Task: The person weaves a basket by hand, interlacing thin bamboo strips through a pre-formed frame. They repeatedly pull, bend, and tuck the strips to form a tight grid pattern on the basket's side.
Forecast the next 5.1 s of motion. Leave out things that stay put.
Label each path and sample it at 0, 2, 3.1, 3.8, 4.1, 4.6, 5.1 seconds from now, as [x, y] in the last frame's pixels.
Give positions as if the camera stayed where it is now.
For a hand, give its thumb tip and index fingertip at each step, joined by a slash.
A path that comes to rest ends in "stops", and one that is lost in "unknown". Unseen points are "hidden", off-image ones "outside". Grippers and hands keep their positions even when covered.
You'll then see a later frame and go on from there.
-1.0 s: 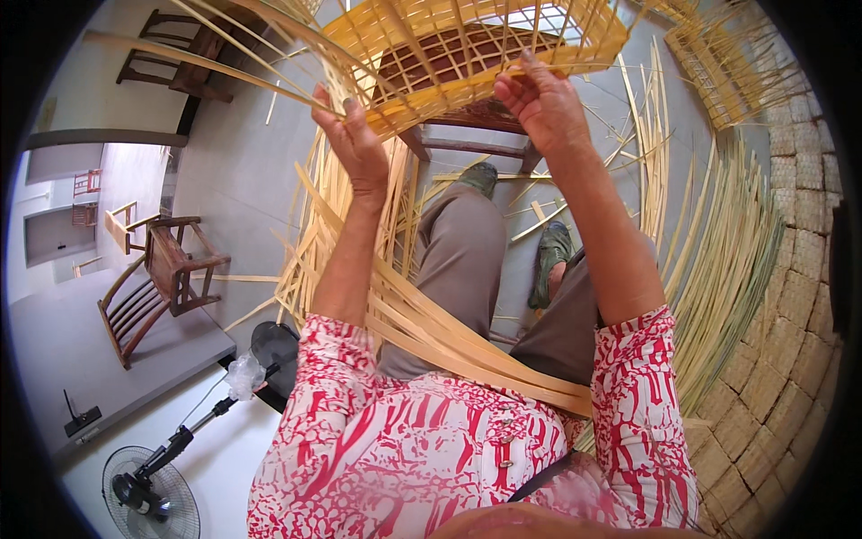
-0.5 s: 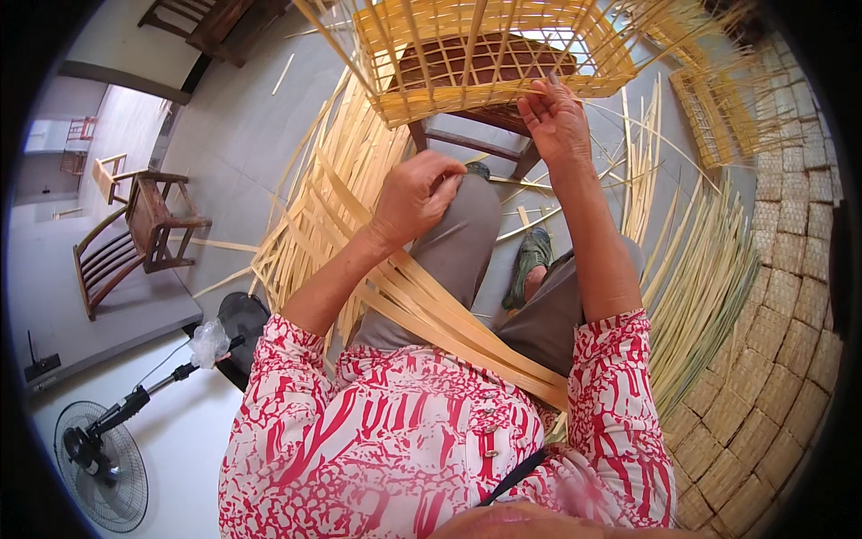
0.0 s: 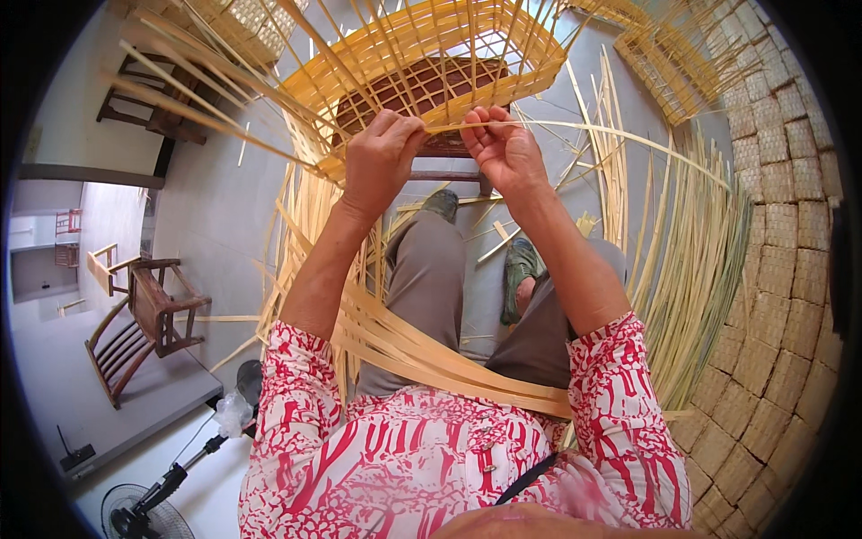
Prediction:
partly woven yellow bamboo basket: [420, 84] [427, 91] [425, 83] [409, 85] [410, 82] [402, 77] [400, 80]
thin bamboo weaving strip: [579, 127] [594, 122] [541, 125] [592, 125] [590, 146] [541, 156] [549, 138]
left hand: [421, 133]/[421, 123] [476, 121]/[473, 109] [465, 87]/[458, 85] [453, 122]/[452, 112] [478, 117]/[470, 108] [477, 113]/[469, 103] [470, 86]/[467, 83]
right hand: [489, 119]/[490, 107] [540, 115]/[533, 106] [532, 107]/[523, 103] [536, 110]/[541, 106] [564, 113]/[553, 115] [480, 105]/[477, 79] [525, 107]/[522, 106]

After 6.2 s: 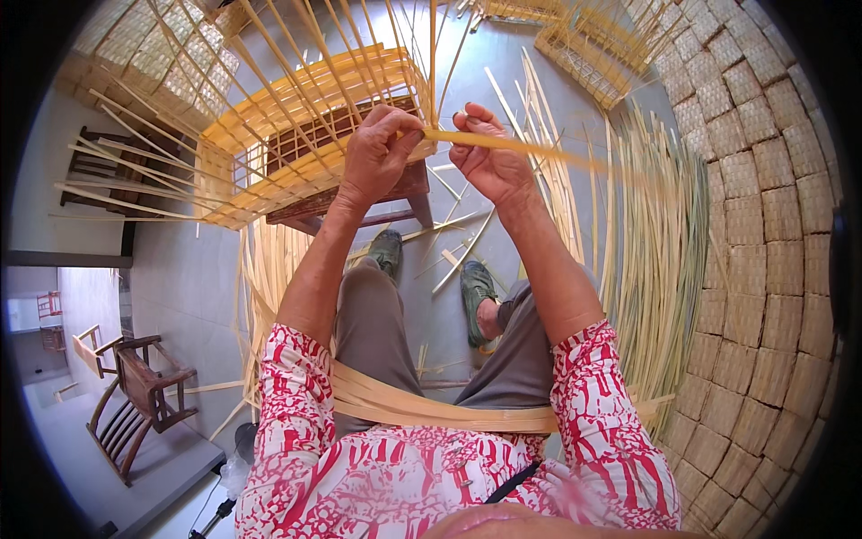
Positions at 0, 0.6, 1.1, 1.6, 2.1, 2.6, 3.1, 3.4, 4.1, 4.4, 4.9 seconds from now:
partly woven yellow bamboo basket: [317, 135] [315, 136] [312, 138] [302, 138] [306, 158] [318, 165] [321, 167] [308, 137] [296, 121] [289, 124] [286, 122]
thin bamboo weaving strip: [532, 148] [500, 192] [541, 162] [503, 175] [476, 160] [216, 228] [233, 190] [177, 201] [191, 199] [200, 207] [199, 211]
left hand: [418, 132]/[419, 127] [426, 134]/[423, 128] [431, 112]/[428, 112] [355, 179]/[359, 170] [350, 203]/[351, 195] [355, 225]/[356, 217] [347, 222]/[349, 204] [326, 202]/[325, 194] [330, 198]/[328, 193] stops
right hand: [474, 115]/[469, 106] [429, 111]/[439, 93] [459, 119]/[468, 112] [388, 175]/[392, 171] [372, 195]/[382, 185] [373, 208]/[396, 188] [373, 207]/[396, 186] [371, 168]/[375, 156] [322, 195]/[314, 151] [323, 168]/[337, 175] [368, 117]/[350, 109]

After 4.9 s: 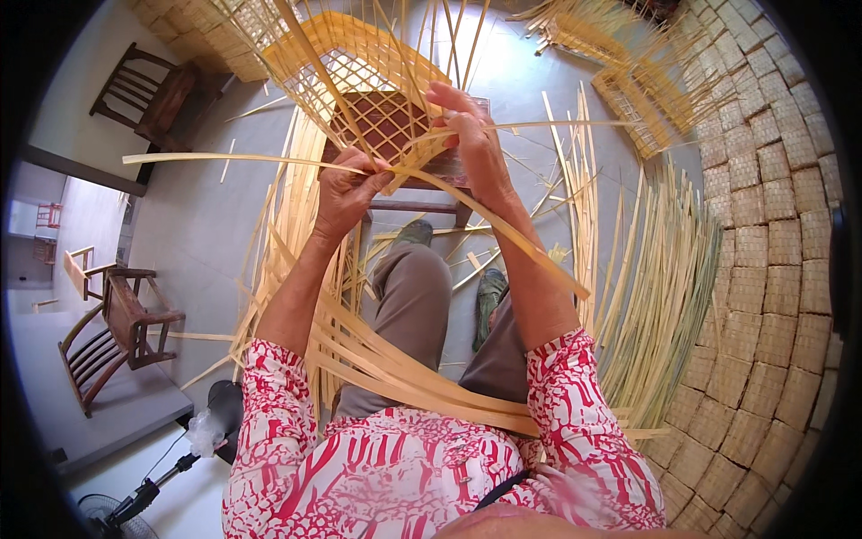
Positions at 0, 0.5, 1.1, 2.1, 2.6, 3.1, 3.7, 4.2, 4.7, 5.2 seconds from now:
partly woven yellow bamboo basket: [361, 92] [360, 85] [369, 83] [369, 128] [363, 127] [378, 134] [374, 131] [381, 153] [382, 161] [373, 136]
thin bamboo weaving strip: [249, 156] [244, 177] [234, 197] [194, 108] hidden hidden [264, 121] [264, 178] [286, 161] [264, 111]
left hand: [390, 174]/[389, 170] [392, 174]/[389, 170] [383, 159]/[378, 158] [315, 154]/[312, 153] [306, 157]/[285, 134] [332, 174]/[318, 159] [390, 172]/[392, 164] [379, 207]/[385, 203] [385, 209]/[381, 184] [371, 193]/[370, 172]
right hand: [454, 113]/[433, 98] [480, 77]/[465, 61] [522, 67]/[505, 66] [438, 122]/[439, 112] [450, 142]/[444, 139] [432, 157]/[434, 155] [420, 172]/[411, 165] [417, 184]/[430, 179] [420, 192]/[430, 177] [411, 165]/[419, 158]

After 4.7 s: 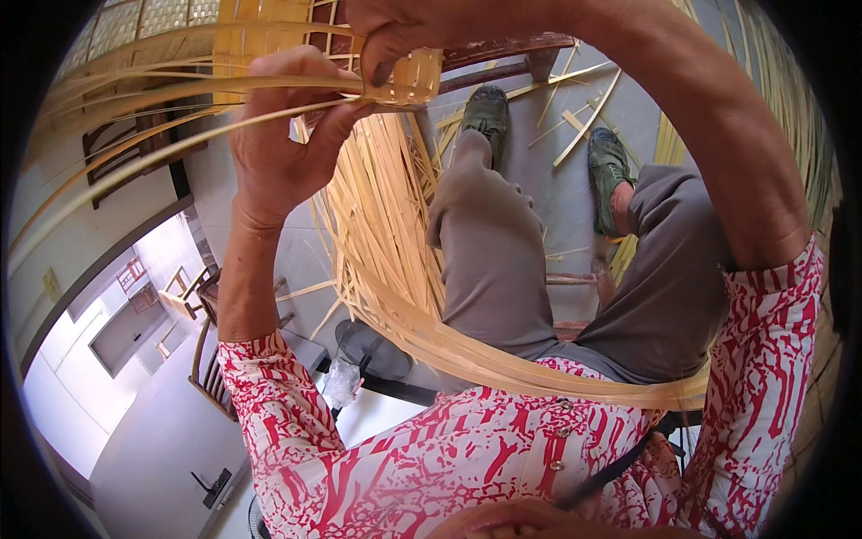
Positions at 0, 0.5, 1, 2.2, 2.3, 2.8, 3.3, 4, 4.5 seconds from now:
partly woven yellow bamboo basket: [323, 47] [318, 26] outside outside outside outside outside outside [370, 20]
thin bamboo weaving strip: [189, 141] [166, 103] [158, 83] [386, 18] [385, 6] outside outside outside hidden
left hand: [372, 102]/[344, 74] [360, 88]/[340, 66] [336, 52]/[330, 53] [349, 34]/[341, 34] [347, 34]/[340, 33] [342, 29]/[343, 25] [356, 16]/[350, 3] [362, 19]/[355, 9] [262, 114]/[231, 111]
right hand: [403, 55]/[417, 28] [390, 28]/[402, 14] [432, 25]/[432, 23] outside/[355, 2] outside outside outside outside outside

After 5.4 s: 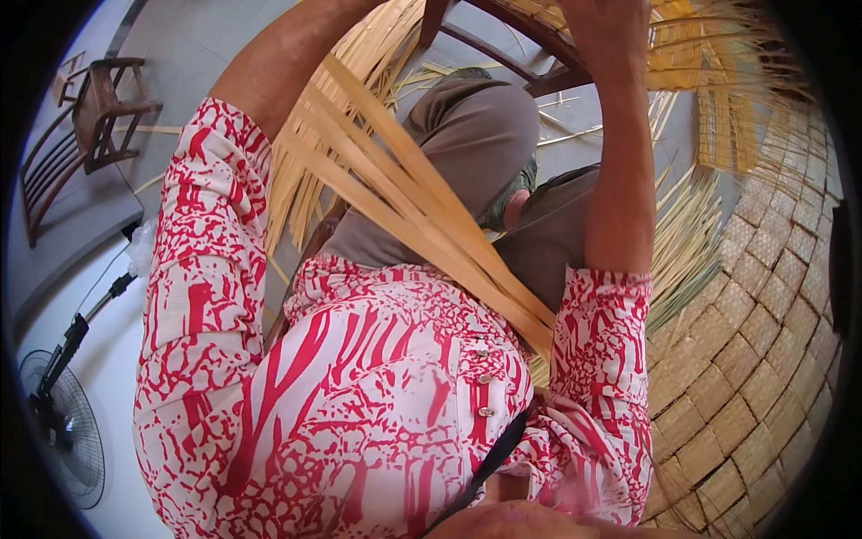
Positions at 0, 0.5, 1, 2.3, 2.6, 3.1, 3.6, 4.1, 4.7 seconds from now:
partly woven yellow bamboo basket: [633, 34] outside outside outside outside outside outside [701, 99] outside
long flat bamboo strip: [411, 155] [435, 163] [448, 123] [630, 112] [606, 86] [731, 213] [725, 232] [716, 183] [692, 155]
bundle of flat bamboo strips: [418, 222] [441, 226] [430, 230] [471, 249] stops
left hand: outside [385, 118]/[401, 99] [428, 102]/[435, 85] [396, 18]/[398, 8] [482, 20]/outside outside unknown
right hand: outside [491, 245]/[496, 238] [516, 250]/[511, 222] [660, 134]/[661, 137] [692, 228]/[692, 225] [722, 341]/[719, 337] [805, 332]/[810, 324] [769, 301]/[773, 290] [762, 312]/[760, 305]

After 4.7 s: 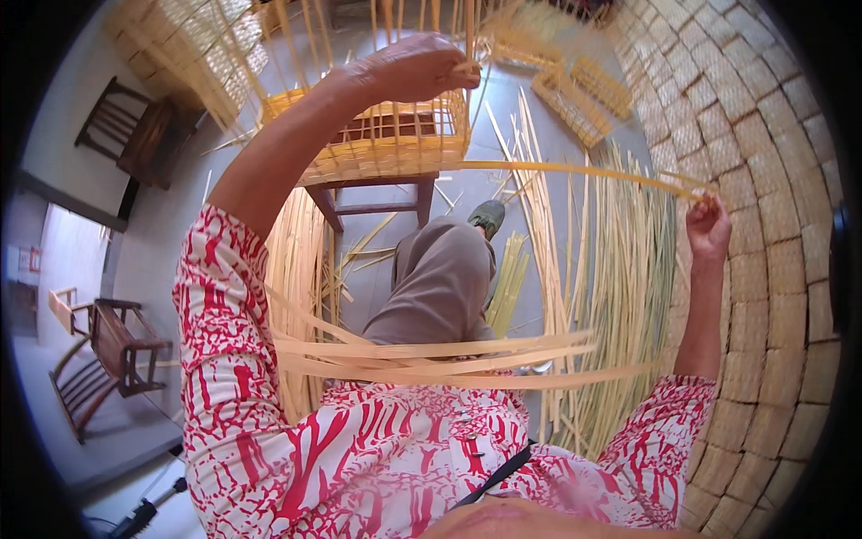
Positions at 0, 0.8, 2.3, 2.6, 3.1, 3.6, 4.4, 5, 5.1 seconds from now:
partly woven yellow bamboo basket: [374, 132] [339, 114] [384, 146] [383, 152] [378, 143] [364, 137] [380, 133] [360, 128] [354, 127]
long flat bamboo strip: [566, 168] [521, 84] [484, 131] [460, 131] [452, 130] [502, 172] [504, 171] [509, 167] [507, 164]
left hand: [469, 81]/[467, 74] [423, 86]/[435, 80] [343, 116]/[346, 119] [339, 120]/[339, 121] [330, 115]/[330, 105] [417, 112]/[417, 111] [382, 95]/[381, 92] [406, 145]/[409, 130] [402, 150]/[406, 137]
right hand: [716, 195]/[709, 194] [616, 122]/[606, 115] [577, 184]/[558, 188] [467, 127]/[471, 103] [459, 134]/[457, 135] [432, 144]/[434, 138] [431, 146]/[434, 145] [421, 148]/[421, 141] [418, 151]/[415, 139]

